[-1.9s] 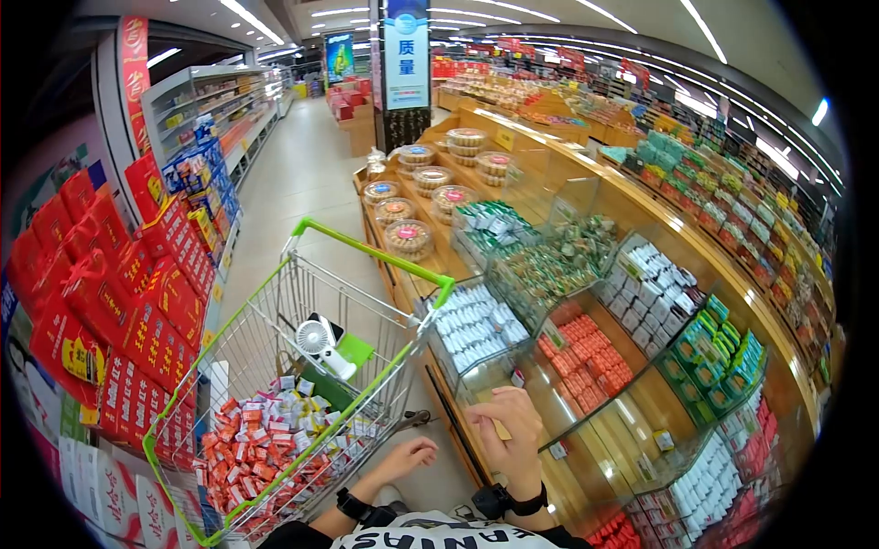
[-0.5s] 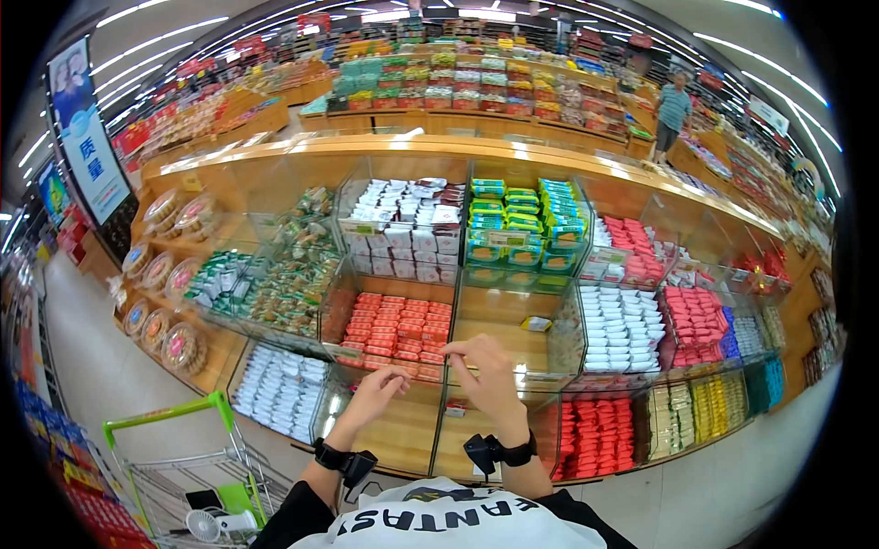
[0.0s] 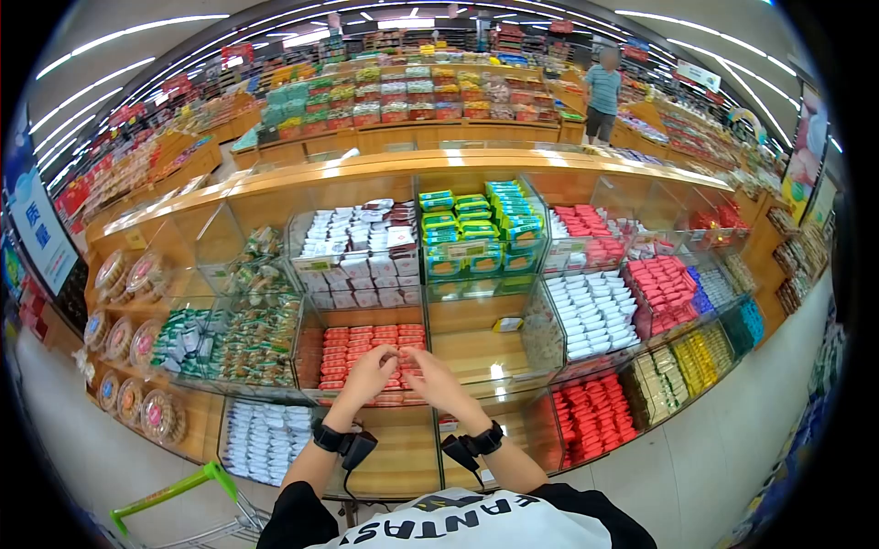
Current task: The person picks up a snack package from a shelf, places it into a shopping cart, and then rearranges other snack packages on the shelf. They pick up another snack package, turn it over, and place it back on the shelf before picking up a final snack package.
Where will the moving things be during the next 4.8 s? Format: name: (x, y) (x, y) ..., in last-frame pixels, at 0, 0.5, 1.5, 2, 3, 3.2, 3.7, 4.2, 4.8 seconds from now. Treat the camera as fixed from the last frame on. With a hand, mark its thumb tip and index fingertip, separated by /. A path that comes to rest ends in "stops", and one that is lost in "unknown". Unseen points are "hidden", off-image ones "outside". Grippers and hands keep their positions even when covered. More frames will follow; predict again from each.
bunch of orange-red snack packets: hidden hidden (415, 356) (416, 359) (416, 357) (416, 355) (417, 356) (405, 345) (386, 363)
left hand: (395, 356)/(398, 353) (402, 357)/(399, 354) (407, 369)/(410, 362) (407, 369)/(411, 364) (409, 369)/(415, 362) (407, 366)/(413, 363) (412, 369)/(417, 365) (405, 339)/(413, 337) (369, 366)/(378, 356)
right hand: (406, 372)/(403, 348) (392, 370)/(411, 342) (393, 367)/(396, 355) (393, 368)/(394, 357) (393, 372)/(399, 362) (393, 372)/(400, 361) (392, 373)/(396, 363) (395, 371)/(409, 355) (385, 378)/(388, 360)

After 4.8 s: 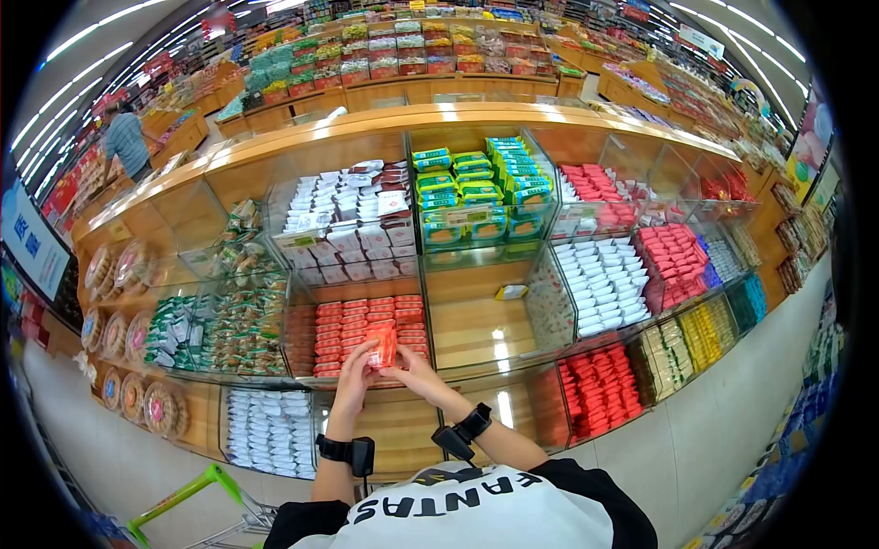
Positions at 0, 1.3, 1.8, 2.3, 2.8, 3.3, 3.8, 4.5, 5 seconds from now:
bunch of orange-red snack packets: (382, 347) (367, 458) (388, 540) outside outside outside outside hidden outside
left hand: (364, 352)/(374, 340) (355, 462)/(352, 453) (390, 545)/(381, 545) outside outside outside outside unknown
right hand: (382, 365)/(385, 343) (379, 463)/(368, 447) (390, 532)/(381, 525) outside outside outside outside outside outside

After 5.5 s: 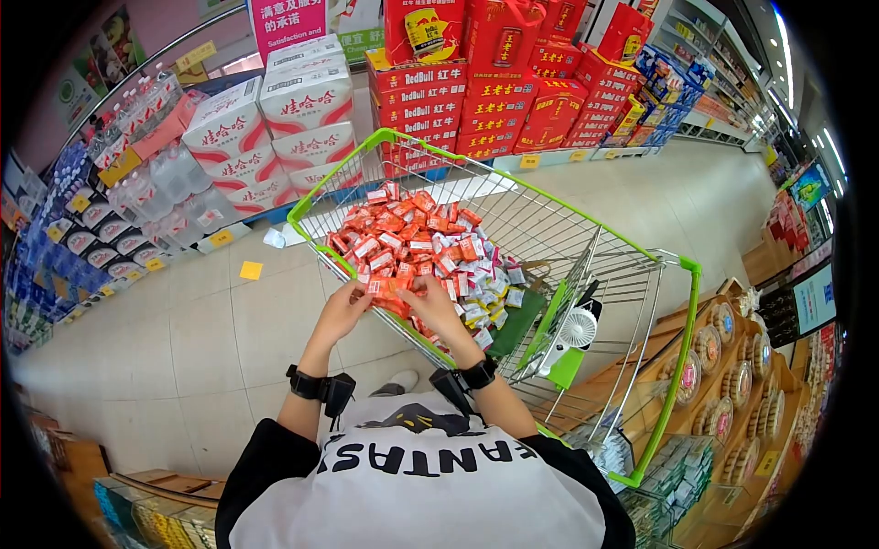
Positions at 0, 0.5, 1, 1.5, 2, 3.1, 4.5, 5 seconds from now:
bunch of orange-red snack packets: (386, 288) (367, 214) (384, 274) (376, 268) hidden hidden hidden hidden
left hand: (370, 293)/(370, 292) (348, 217)/(341, 205) (370, 285)/(369, 275) (361, 279)/(365, 275) (323, 263)/(324, 253) (473, 283)/(480, 278) (483, 468)/(490, 473) (451, 525)/(463, 531)
right hand: (399, 287)/(414, 286) (380, 217)/(390, 218) (398, 269)/(409, 271) (389, 268)/(401, 261) (394, 264)/(399, 245) (504, 277)/(506, 265) (492, 480)/(500, 474) (459, 544)/(468, 539)

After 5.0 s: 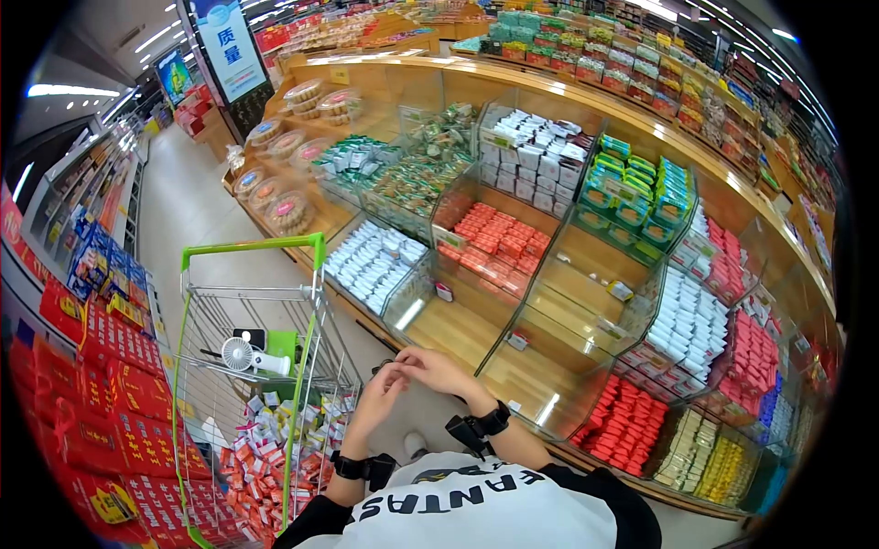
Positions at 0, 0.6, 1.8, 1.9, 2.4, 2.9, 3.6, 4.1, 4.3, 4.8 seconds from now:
left hand: (402, 379)/(405, 364) (474, 337)/(478, 317) (502, 222)/(509, 222) (507, 221)/(512, 222) (515, 235)/(517, 235) (515, 247)/(512, 249) (506, 254)/(508, 249) (506, 257)/(508, 257) stops
right hand: (406, 365)/(401, 359) (478, 324)/(476, 311) (516, 246)/(535, 230) (516, 243)/(537, 229) (514, 247)/(532, 238) (512, 238)/(527, 237) (514, 248)/(529, 240) (508, 249)/(528, 242) (508, 251)/(526, 244) (512, 256)/(528, 244)

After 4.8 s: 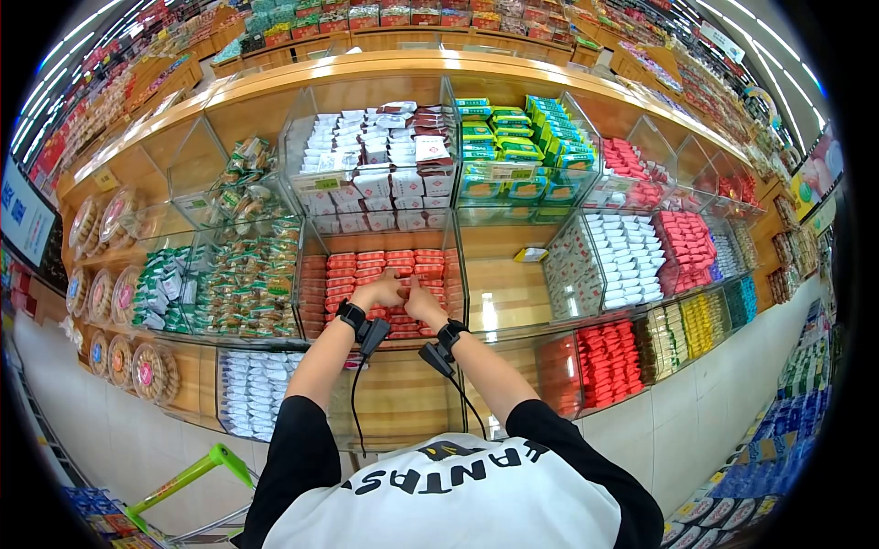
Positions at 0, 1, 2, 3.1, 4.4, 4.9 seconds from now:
bunch of orange-red snack packets: (404, 287) (408, 287) (405, 298) (422, 365) (426, 505) (407, 520)
left hand: (400, 300)/(401, 299) (398, 299)/(401, 292) (405, 290)/(408, 290) (390, 346)/(385, 321) (390, 506)/(382, 490) (373, 520)/(362, 494)
right hand: (407, 299)/(414, 271) (397, 289)/(417, 271) (410, 310)/(420, 290) (424, 367)/(425, 333) (428, 500)/(404, 484) (408, 502)/(386, 483)

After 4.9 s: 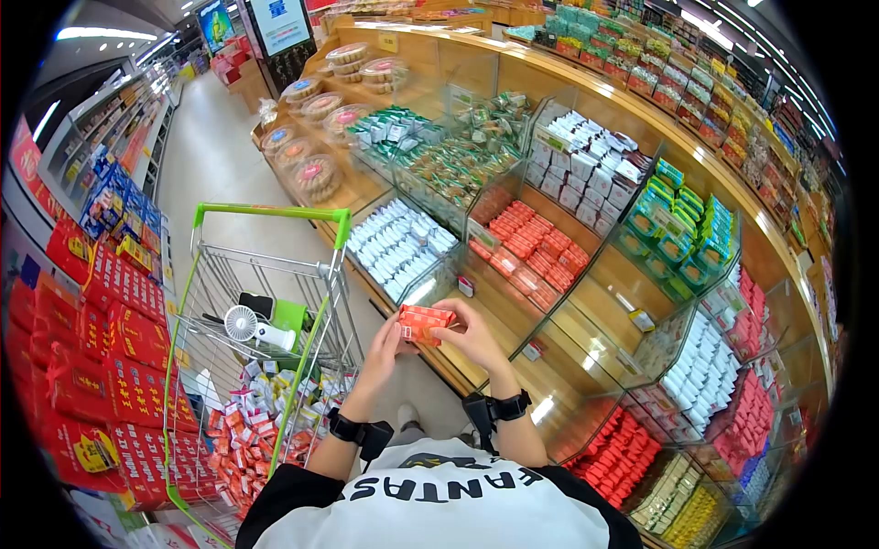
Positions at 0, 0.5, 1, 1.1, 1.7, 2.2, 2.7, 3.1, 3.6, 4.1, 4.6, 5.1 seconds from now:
bunch of orange-red snack packets: (424, 325) (324, 319) (247, 334) (236, 340) (200, 400) (214, 433) (218, 443) (218, 442) (220, 445) (216, 445) (220, 452) (219, 462)
left hand: (394, 321)/(405, 308) (293, 319)/(314, 318) (226, 340)/(239, 330) (217, 348)/(229, 337) (195, 421)/(201, 413) (220, 439)/(218, 440) (224, 446)/(219, 447) (223, 445)/(220, 445) (228, 449)/(223, 451) (222, 449)/(220, 447) (224, 455)/(223, 454) (220, 466)/(218, 468)
right hand: (433, 328)/(436, 306) (327, 319)/(328, 298) (247, 335)/(240, 314) (233, 339)/(228, 319) (191, 391)/(185, 381) (199, 432)/(198, 422) (206, 439)/(204, 433) (206, 439)/(206, 432) (206, 443)/(205, 436) (204, 443)/(203, 436) (203, 450)/(203, 442) (205, 458)/(206, 448)

